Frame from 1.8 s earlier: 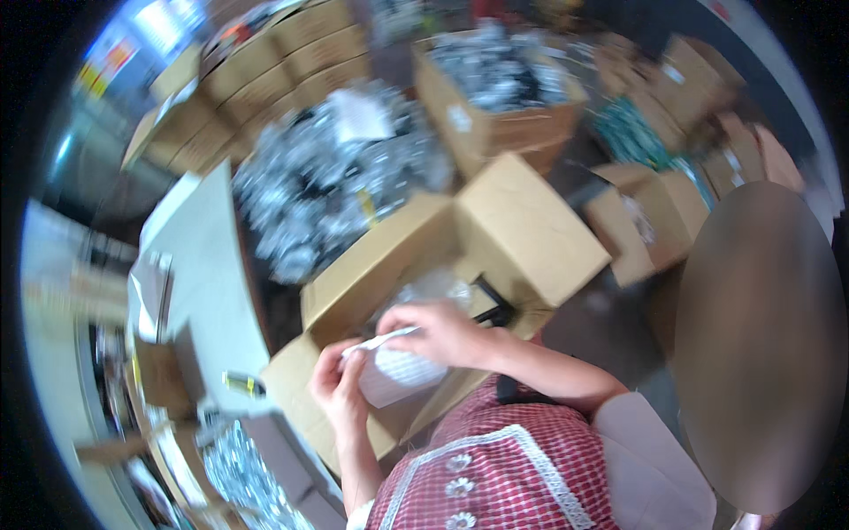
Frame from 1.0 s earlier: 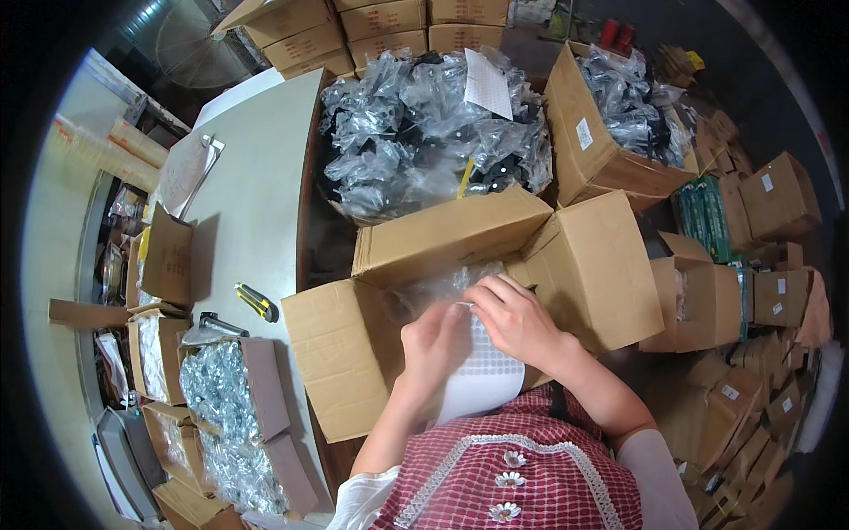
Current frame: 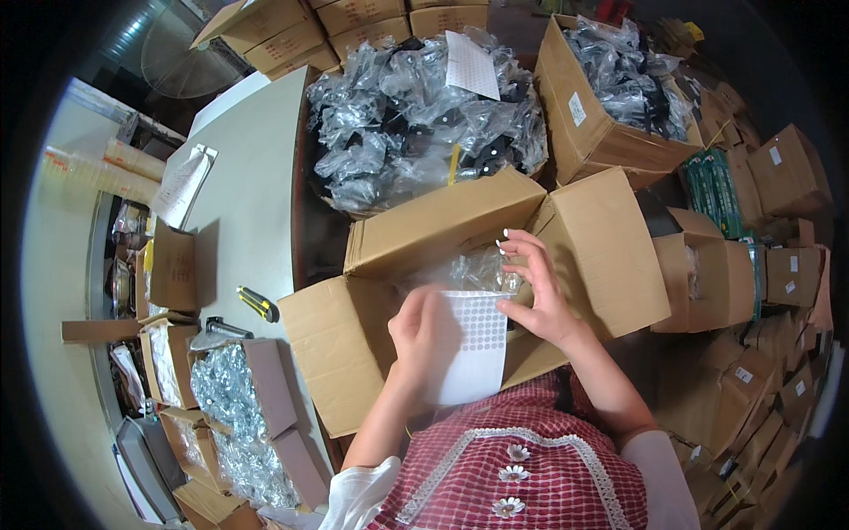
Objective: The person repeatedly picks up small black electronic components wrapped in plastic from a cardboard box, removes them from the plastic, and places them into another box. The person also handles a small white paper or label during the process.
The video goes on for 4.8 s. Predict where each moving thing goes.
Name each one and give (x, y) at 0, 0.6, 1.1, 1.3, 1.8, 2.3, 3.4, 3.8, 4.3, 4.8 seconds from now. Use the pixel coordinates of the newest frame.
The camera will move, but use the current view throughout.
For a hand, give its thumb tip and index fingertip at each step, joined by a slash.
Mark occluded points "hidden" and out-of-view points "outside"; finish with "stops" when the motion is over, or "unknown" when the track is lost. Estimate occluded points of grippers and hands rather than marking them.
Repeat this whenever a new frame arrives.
white sheet of round stickers: (467, 347) (558, 310) (652, 342) (657, 325) (669, 284) (666, 307) (465, 349) (447, 367) stops
black metal leg with square plate: hidden hidden (518, 314) (526, 317) (507, 310) (494, 306) (360, 348) (396, 350) (431, 340) (421, 327)
clear plastic bag: (475, 272) (475, 272) (475, 272) (475, 272) (475, 272) (475, 272) (435, 308) (469, 362) (474, 367) (503, 305)
left hand: (435, 296)/(444, 290) (478, 304)/(494, 291) (499, 317)/(496, 315) (511, 321)/(510, 317) (510, 323)/(512, 316) (519, 317)/(520, 302) (355, 339)/(355, 339) (373, 338)/(389, 333) (402, 342)/(414, 328) (406, 320)/(430, 314)
right hand: (505, 298)/(509, 250) (586, 288)/(599, 220) (679, 277)/(686, 249) (691, 266)/(672, 245) (685, 256)/(659, 235) (662, 274)/(662, 230) (506, 320)/(480, 272) (444, 367)/(439, 330) (457, 348)/(458, 327) (453, 358)/(446, 335)

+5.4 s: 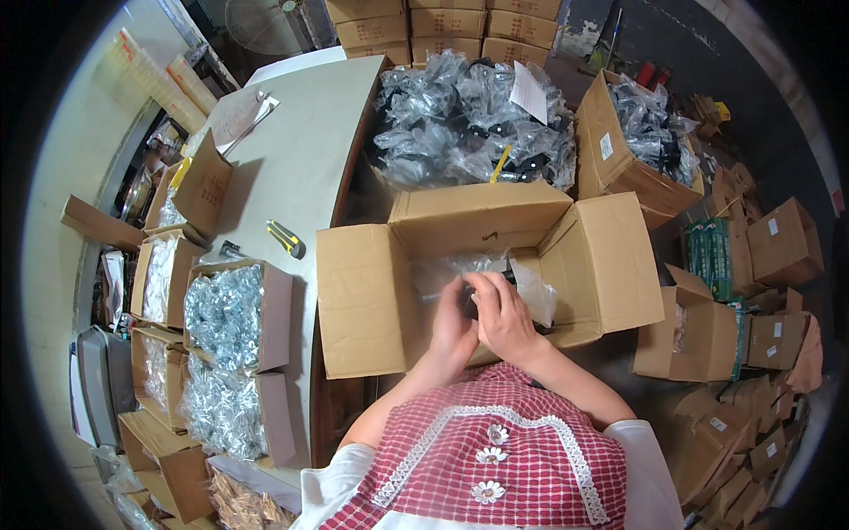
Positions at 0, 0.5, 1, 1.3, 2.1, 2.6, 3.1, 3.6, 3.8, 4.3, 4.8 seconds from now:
black metal leg with square plate: (538, 325) (538, 325) (541, 329) (516, 275) (483, 299) (483, 296) (451, 294) (483, 291) (505, 272) (557, 302) (565, 304)
black metal leg with square plate: (468, 294) (437, 289) (441, 310) (466, 316) (467, 260) (466, 261) (450, 264) (464, 319) (454, 311) (433, 299) (449, 309)
clear plastic bag: (528, 291) (491, 287) (477, 299) (480, 286) hidden hidden (482, 274) (495, 272) (501, 311) (507, 293) (516, 309)
left hand: (458, 283)/(476, 281) (420, 282)/(439, 283) (427, 293)/(435, 298) (458, 297)/(465, 296) (482, 304)/(478, 283) (481, 309)/(476, 285) (479, 307)/(472, 292) (482, 302)/(485, 283) (461, 288)/(466, 273) (432, 277)/(443, 266) (444, 287)/(452, 281)
right hand: (472, 304)/(472, 275) (536, 276)/(543, 256) (545, 330)/(537, 302) (536, 300)/(546, 246) (513, 286)/(512, 258) (497, 299)/(505, 295) (490, 304)/(489, 289) (493, 310)/(476, 269) (526, 294)/(510, 253) (550, 308)/(531, 276) (552, 316)/(537, 298)

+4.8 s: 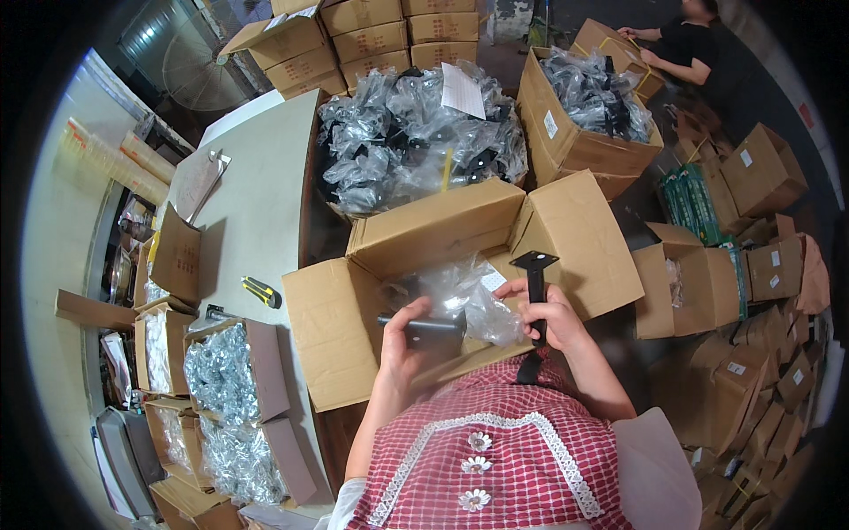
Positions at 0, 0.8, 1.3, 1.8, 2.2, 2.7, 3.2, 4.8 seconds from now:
black metal leg with square plate: (536, 297) (506, 287) (544, 270) (506, 289) (509, 309) (495, 295) (499, 291) hidden
black metal leg with square plate: (424, 326) (449, 287) (447, 282) (463, 287) (459, 283) (456, 272) (467, 251) (443, 239)
black metal leg with square plate: hidden (471, 345) (466, 336) (484, 350) (478, 338) (453, 318) (458, 307) (458, 268)
clear plastic bag: (488, 313) (515, 304) (496, 302) (490, 321) (489, 314) (479, 308) (485, 293) hidden
left hand: (414, 306)/(423, 298) (470, 314)/(465, 313) (463, 305)/(461, 315) (473, 309)/(474, 321) (469, 307)/(469, 316) (455, 294)/(460, 298) (454, 286)/(454, 296) (436, 240)/(455, 249)
right hand: (522, 313)/(505, 298) (487, 304)/(495, 298) (547, 260)/(529, 258) (493, 308)/(487, 284) (494, 329)/(488, 290) (492, 321)/(489, 293) (514, 289)/(488, 278) (600, 97)/(596, 90)

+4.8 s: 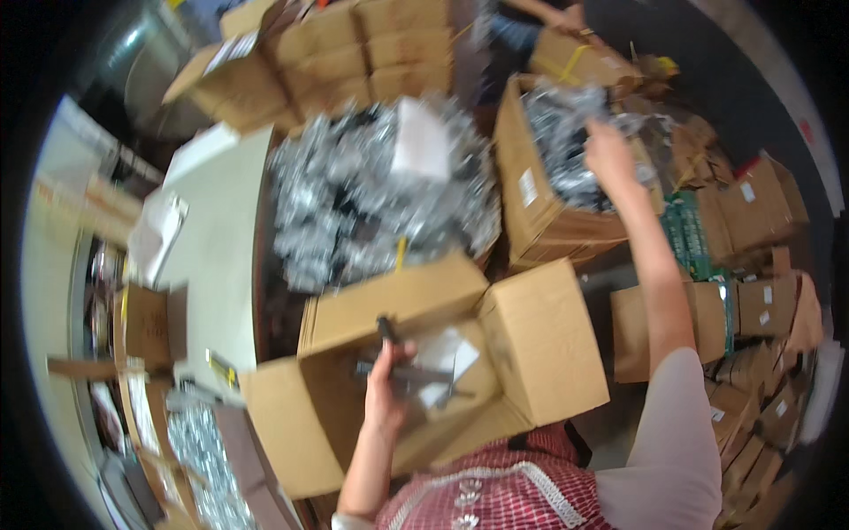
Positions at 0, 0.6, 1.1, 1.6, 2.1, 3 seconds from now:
black metal leg with square plate: (393, 342) (432, 404) (385, 379) (398, 365) (440, 392) hidden
black metal leg with square plate: (409, 375) hidden hidden hidden (375, 372) (431, 406)
clear plastic bag: (372, 380) (372, 380) (376, 367) (383, 359) (404, 375) hidden
left hand: (385, 346)/(407, 350) (407, 404)/(416, 406) (377, 367)/(388, 363) (387, 367)/(391, 366) (418, 417)/(414, 409) (414, 394)/(424, 382)
right hand: (594, 151)/(591, 140) (434, 409)/(426, 393) (385, 375)/(380, 368) (400, 359)/(397, 354) (449, 384)/(449, 371) (503, 298)/(493, 270)

